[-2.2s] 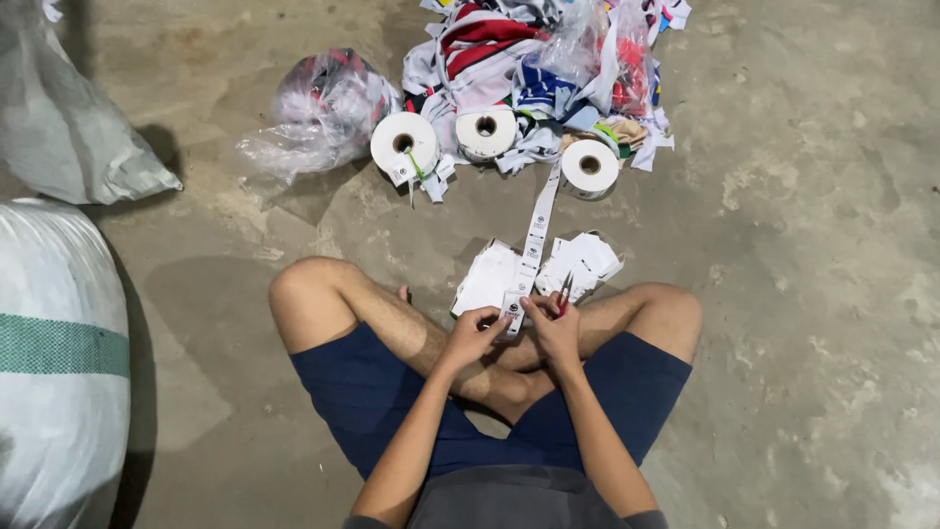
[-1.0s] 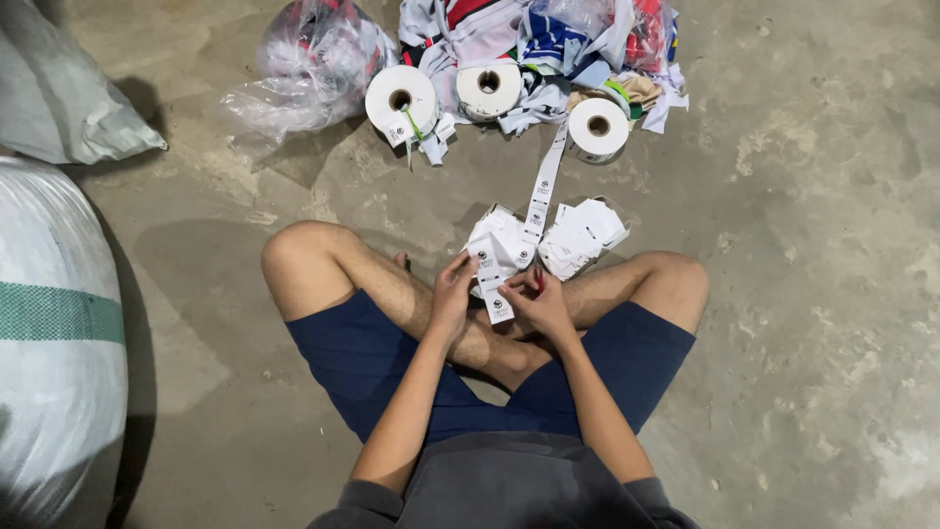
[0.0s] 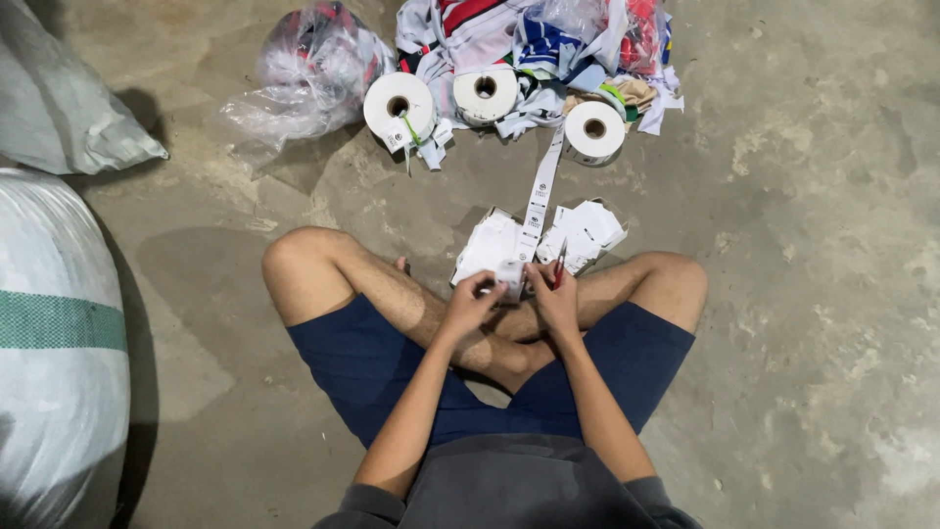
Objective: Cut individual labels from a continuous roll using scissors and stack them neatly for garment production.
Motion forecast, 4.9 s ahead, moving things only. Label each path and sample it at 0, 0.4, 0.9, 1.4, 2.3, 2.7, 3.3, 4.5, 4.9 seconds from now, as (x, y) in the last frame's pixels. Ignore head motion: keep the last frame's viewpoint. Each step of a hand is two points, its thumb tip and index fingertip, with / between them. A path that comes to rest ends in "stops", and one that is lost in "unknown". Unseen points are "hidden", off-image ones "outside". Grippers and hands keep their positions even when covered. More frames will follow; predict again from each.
red-handled thread snips: (560, 266) (551, 271) (564, 273) (556, 276) (555, 276) (553, 297) (540, 296) stops
left hand: (508, 285)/(505, 281) (502, 279)/(501, 270) (510, 285)/(507, 274) (511, 286)/(508, 276) (501, 287)/(494, 255) (512, 295)/(508, 259) (519, 311)/(520, 274) stops
right hand: (529, 265)/(552, 284) (510, 278)/(545, 290) (520, 283)/(552, 295) (516, 285)/(547, 294) (552, 274)/(542, 264) (530, 291)/(529, 288) stops

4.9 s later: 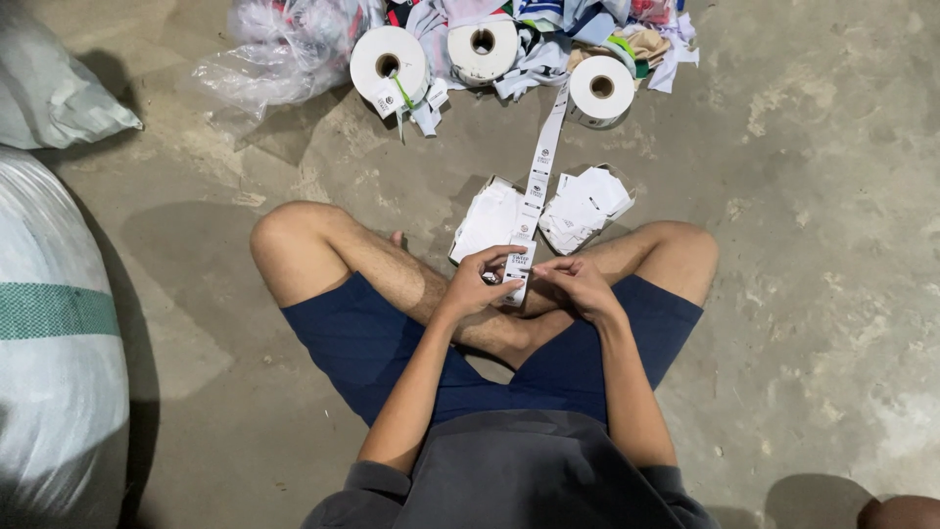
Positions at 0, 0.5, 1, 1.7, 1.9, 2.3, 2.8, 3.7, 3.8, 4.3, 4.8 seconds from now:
left hand: (524, 289)/(524, 247) (523, 289)/(525, 248) (521, 286)/(524, 249) (526, 288)/(528, 247) (527, 287)/(529, 246) (526, 283)/(524, 240) (522, 285)/(523, 244) (518, 268)/(514, 228) (519, 274)/(516, 234) (523, 281)/(526, 241) (524, 284)/(529, 245)

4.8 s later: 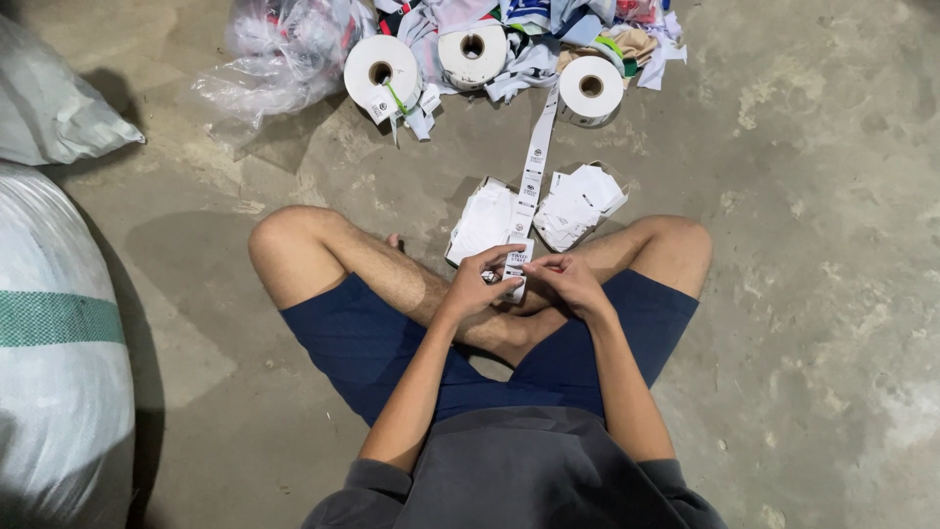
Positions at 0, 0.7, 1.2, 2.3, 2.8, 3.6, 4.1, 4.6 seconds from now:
red-handled thread snips: (530, 266) (530, 266) (530, 267) (633, 225) (590, 189) (477, 217) (594, 191) (593, 212)
cut white label: hidden hidden hidden (561, 228) (545, 185) (547, 178) (549, 175) (569, 195)
left hand: (520, 285)/(522, 246) (522, 285)/(524, 244) (519, 283)/(518, 242) (487, 244)/(482, 223) (521, 296)/(527, 265) (521, 306)/(520, 301) (499, 271)/(496, 269) (487, 260)/(481, 262)
right hand: (520, 263)/(521, 262) (520, 265)/(520, 263) (525, 264)/(525, 264) (585, 217)/(608, 234) (550, 182)/(576, 196) (474, 242)/(478, 216) (570, 181)/(574, 195) (576, 203)/(579, 229)

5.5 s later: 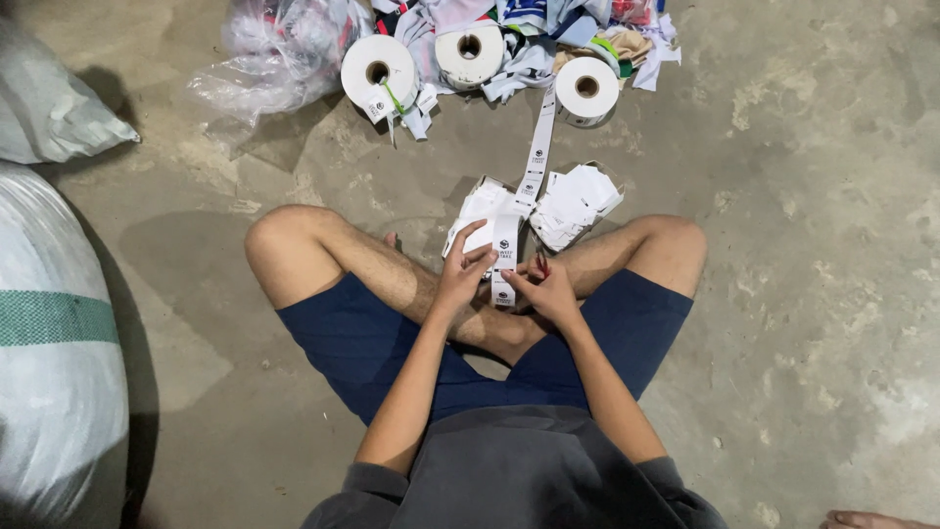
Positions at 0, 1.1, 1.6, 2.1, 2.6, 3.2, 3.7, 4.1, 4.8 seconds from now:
red-handled thread snips: (542, 263) (537, 265) (533, 270) (567, 247) (568, 255) (564, 250) (562, 251) (570, 244) (580, 237)
left hand: (490, 251)/(476, 217) (508, 271)/(503, 240) (516, 278)/(511, 233) (514, 285)/(492, 218) (501, 277)/(507, 238) (492, 262)/(502, 248) (499, 248)/(485, 215) (495, 251)/(490, 234) (529, 299)/(514, 261)
right hand: (509, 272)/(544, 282) (534, 267)/(531, 263) (531, 268)/(530, 264) (572, 238)/(559, 263) (526, 261)/(563, 267) (528, 262)/(560, 270) (525, 260)/(555, 268) (532, 252)/(563, 263) (549, 238)/(571, 256)

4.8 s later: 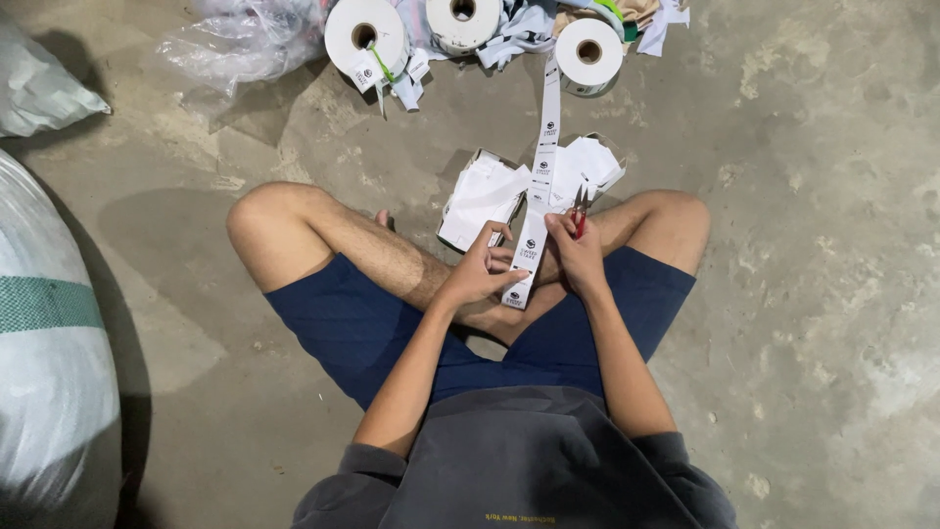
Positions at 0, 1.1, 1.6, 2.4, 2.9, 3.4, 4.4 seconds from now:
red-handled thread snips: (580, 212) (537, 250) (536, 251) (534, 252) stops
left hand: (527, 277)/(511, 237) (521, 263)/(520, 221) (524, 266)/(523, 223) (524, 271)/(526, 227) stops
right hand: (548, 213)/(571, 232) (527, 252)/(529, 242) (529, 254)/(529, 245) (530, 254)/(529, 249) (527, 256)/(526, 251) (524, 254)/(523, 251) (518, 253)/(526, 260)

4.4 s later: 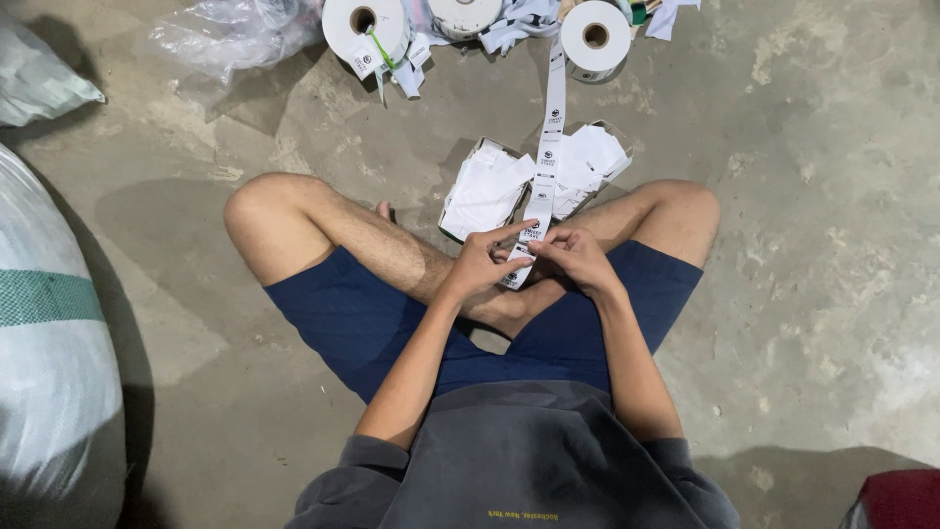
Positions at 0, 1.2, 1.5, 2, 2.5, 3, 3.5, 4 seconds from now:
red-handled thread snips: (533, 245) (575, 212) (579, 206) (594, 165) (611, 164) (597, 181) (593, 211) (546, 247)
white printed label strip: (546, 168) (545, 157) (545, 155) (545, 157) (540, 151) (534, 147) (557, 155) (525, 163)
cut white label: hidden (545, 221) (547, 215) (559, 184) (574, 170) (574, 164) hidden hidden
left hand: (524, 264)/(529, 222) (465, 208)/(458, 188) (470, 211)/(452, 186) (469, 212)/(470, 194) (474, 220)/(486, 204) (477, 212)/(456, 187) (523, 257)/(529, 240) (513, 229)/(514, 226)
right hand: (522, 243)/(529, 250) (559, 219)/(566, 230) (566, 213)/(577, 227) (581, 173)/(596, 194) (595, 159)/(606, 179) (584, 182)/(583, 176) (537, 210)/(570, 234) (510, 254)/(543, 271)

